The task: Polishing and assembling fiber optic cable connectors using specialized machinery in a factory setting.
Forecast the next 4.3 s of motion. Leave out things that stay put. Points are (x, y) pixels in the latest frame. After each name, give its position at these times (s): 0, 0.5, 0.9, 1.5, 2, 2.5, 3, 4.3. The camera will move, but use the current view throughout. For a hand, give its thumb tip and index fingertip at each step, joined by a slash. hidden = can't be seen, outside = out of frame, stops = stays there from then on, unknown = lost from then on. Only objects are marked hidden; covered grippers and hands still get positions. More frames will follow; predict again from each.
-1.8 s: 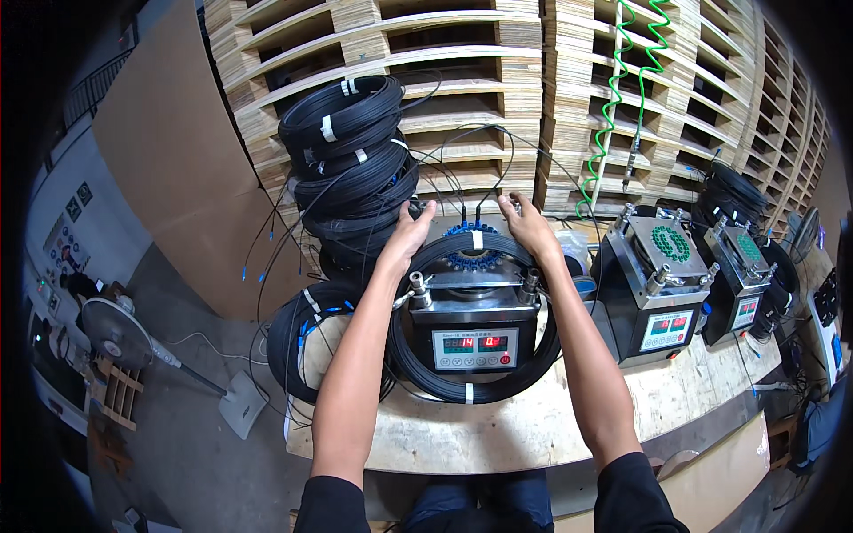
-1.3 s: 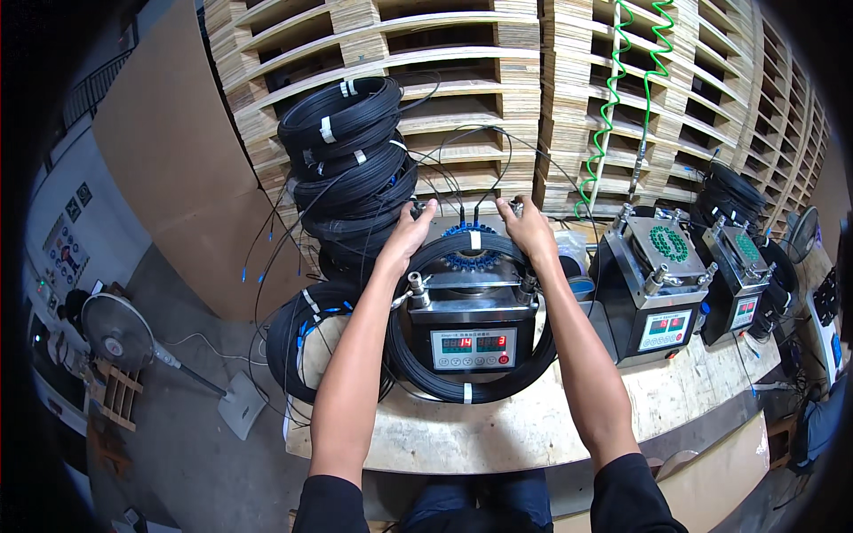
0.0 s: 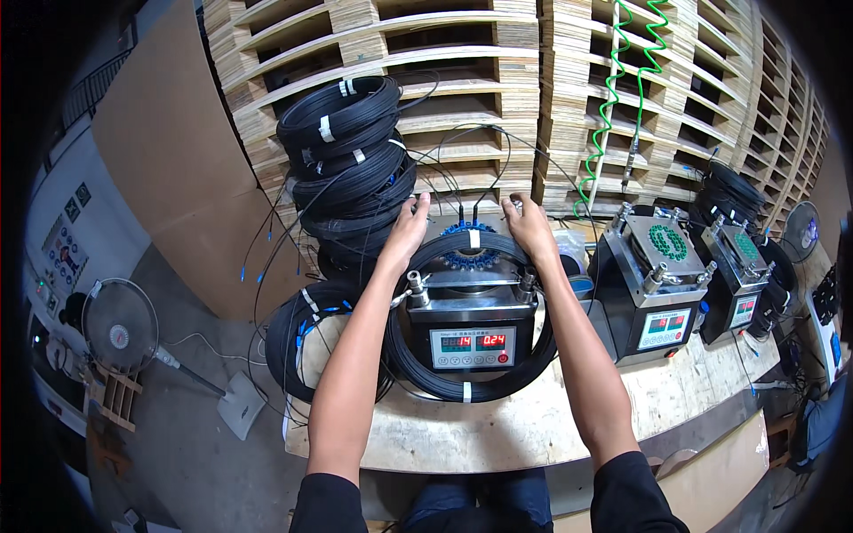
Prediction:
left hand: (425, 194)/(414, 204) (426, 192)/(411, 203) (429, 192)/(412, 202) (430, 192)/(413, 201) (431, 194)/(409, 201) (430, 195)/(414, 205) (427, 193)/(413, 204) (407, 190)/(419, 209)
right hand: (503, 199)/(513, 196) (500, 198)/(508, 194) (501, 199)/(520, 194) (500, 199)/(518, 193) (500, 200)/(516, 187) (503, 198)/(525, 188) (520, 186)/(536, 183) (535, 185)/(520, 197)

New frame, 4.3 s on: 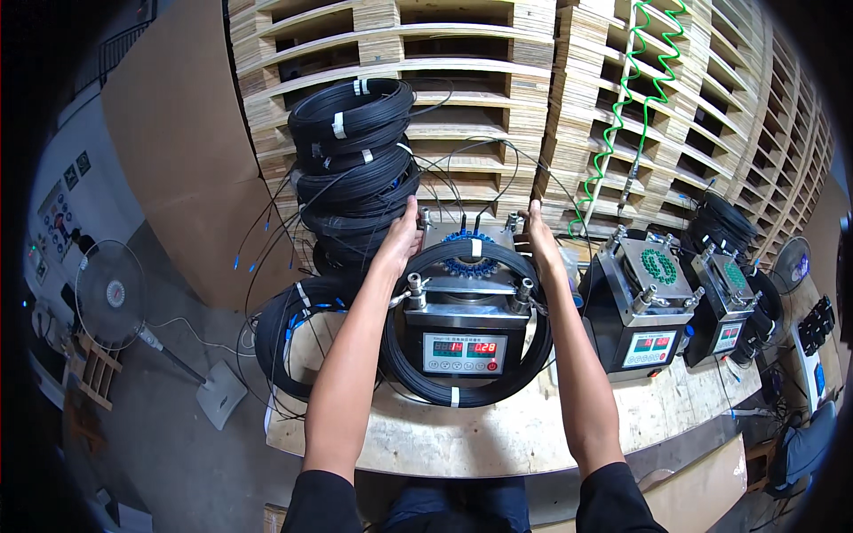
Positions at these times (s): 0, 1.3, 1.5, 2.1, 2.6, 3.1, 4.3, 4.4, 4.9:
left hand: (411, 194)/(420, 214) (420, 200)/(428, 223) (424, 200)/(431, 222) (422, 201)/(429, 224) (427, 201)/(434, 223) (431, 203)/(440, 221) (428, 207)/(436, 226) (428, 207)/(435, 226) (419, 207)/(422, 216)
right hand: (536, 201)/(519, 212) (530, 203)/(514, 234) (532, 204)/(516, 231) (524, 205)/(515, 228) (523, 204)/(518, 227) (529, 202)/(531, 221) (523, 212)/(521, 212) (506, 211)/(512, 215) (506, 205)/(495, 218)

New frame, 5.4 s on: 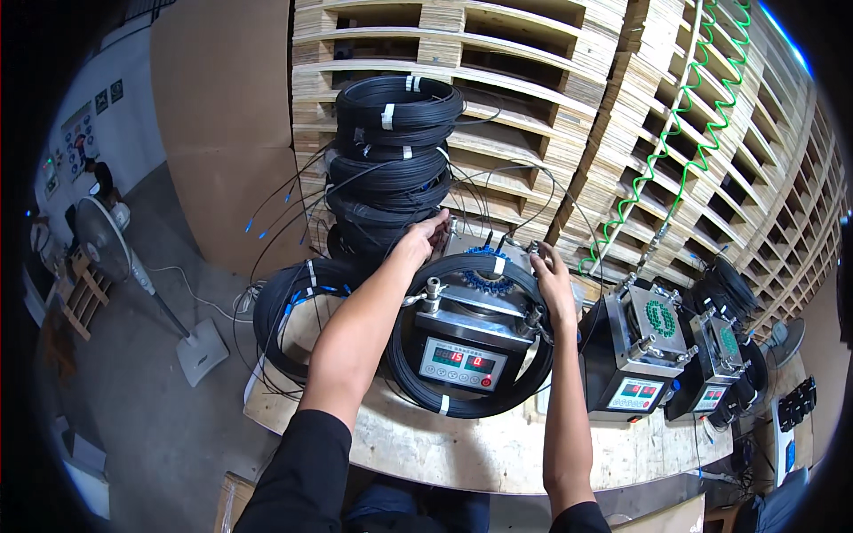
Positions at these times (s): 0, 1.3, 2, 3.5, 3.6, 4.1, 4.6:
left hand: (445, 210)/(446, 218) (415, 303)/(410, 296) (459, 311)/(449, 300) (462, 309)/(436, 256) stops
right hand: (530, 256)/(537, 243) (543, 258)/(542, 252) (545, 258)/(543, 250) (539, 332)/(551, 338) (539, 333)/(554, 334) (539, 338)/(550, 336) (500, 325)/(511, 321)

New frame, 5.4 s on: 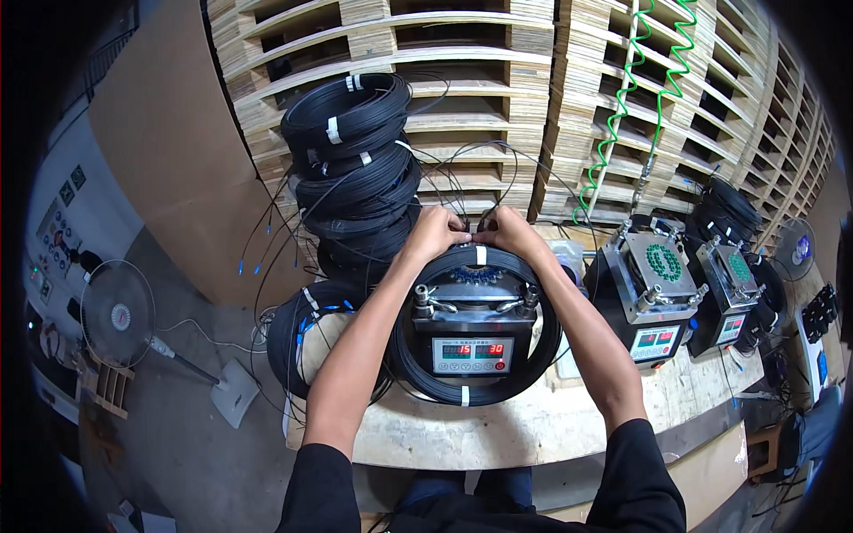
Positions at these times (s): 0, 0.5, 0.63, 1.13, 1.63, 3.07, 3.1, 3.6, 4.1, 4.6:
coiled black fiber optic cable: (473, 324) (474, 324) (474, 324) (477, 326) (477, 327) (473, 329) (473, 337) (464, 474) (463, 450) (464, 449)
left hand: (469, 238)/(460, 229) (469, 239)/(464, 228) (471, 238)/(464, 227) (437, 221)/(444, 207) (331, 295)/(332, 297) (410, 392)/(391, 377) (410, 404)/(391, 389) (412, 502)/(390, 502) (421, 486)/(401, 488) (367, 487)/(374, 491)
right hand: (474, 240)/(486, 232) (479, 229)/(490, 223) (482, 229)/(494, 224) (525, 222)/(523, 216) (615, 248)/(615, 243) (552, 356)/(565, 338) (553, 367)/(566, 349) (530, 475)/(538, 472) (520, 457)/(539, 451) (574, 454)/(576, 431)

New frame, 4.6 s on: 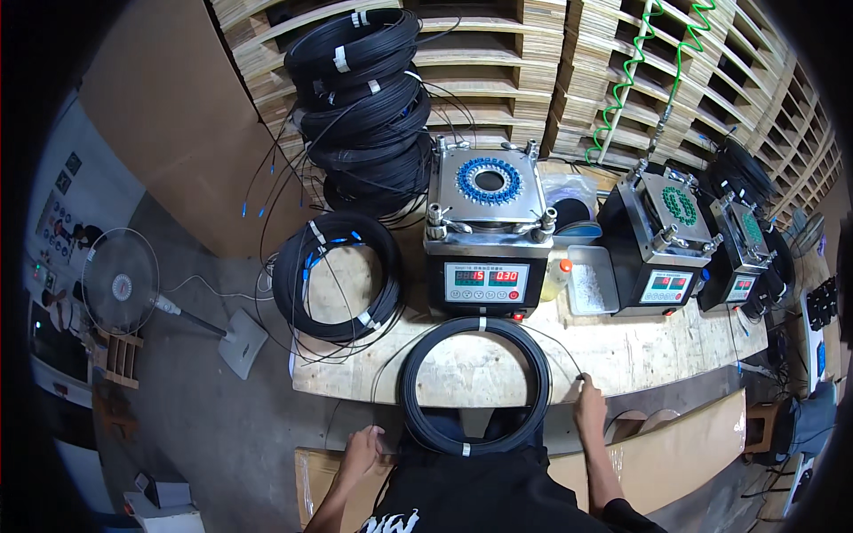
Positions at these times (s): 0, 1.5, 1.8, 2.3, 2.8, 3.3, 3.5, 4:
square metal polishing plate with blue connector ring: (488, 183) (489, 183) (492, 132) (453, 134) (440, 130) (440, 131) (437, 129) (416, 137)
left hand: (375, 429)/(382, 434) (450, 184)/(451, 171) (456, 165)/(453, 132) (437, 164)/(421, 186) (432, 165)/(406, 194) (429, 170)/(417, 194) (421, 169)/(411, 193) (403, 177)/(395, 191)
right hand: (583, 396)/(586, 373) (520, 162)/(528, 176) (539, 103)/(540, 113) (470, 85)/(473, 100) (447, 80)/(452, 96) (498, 118)/(491, 107) (587, 137)/(578, 134) (643, 133)/(646, 131)

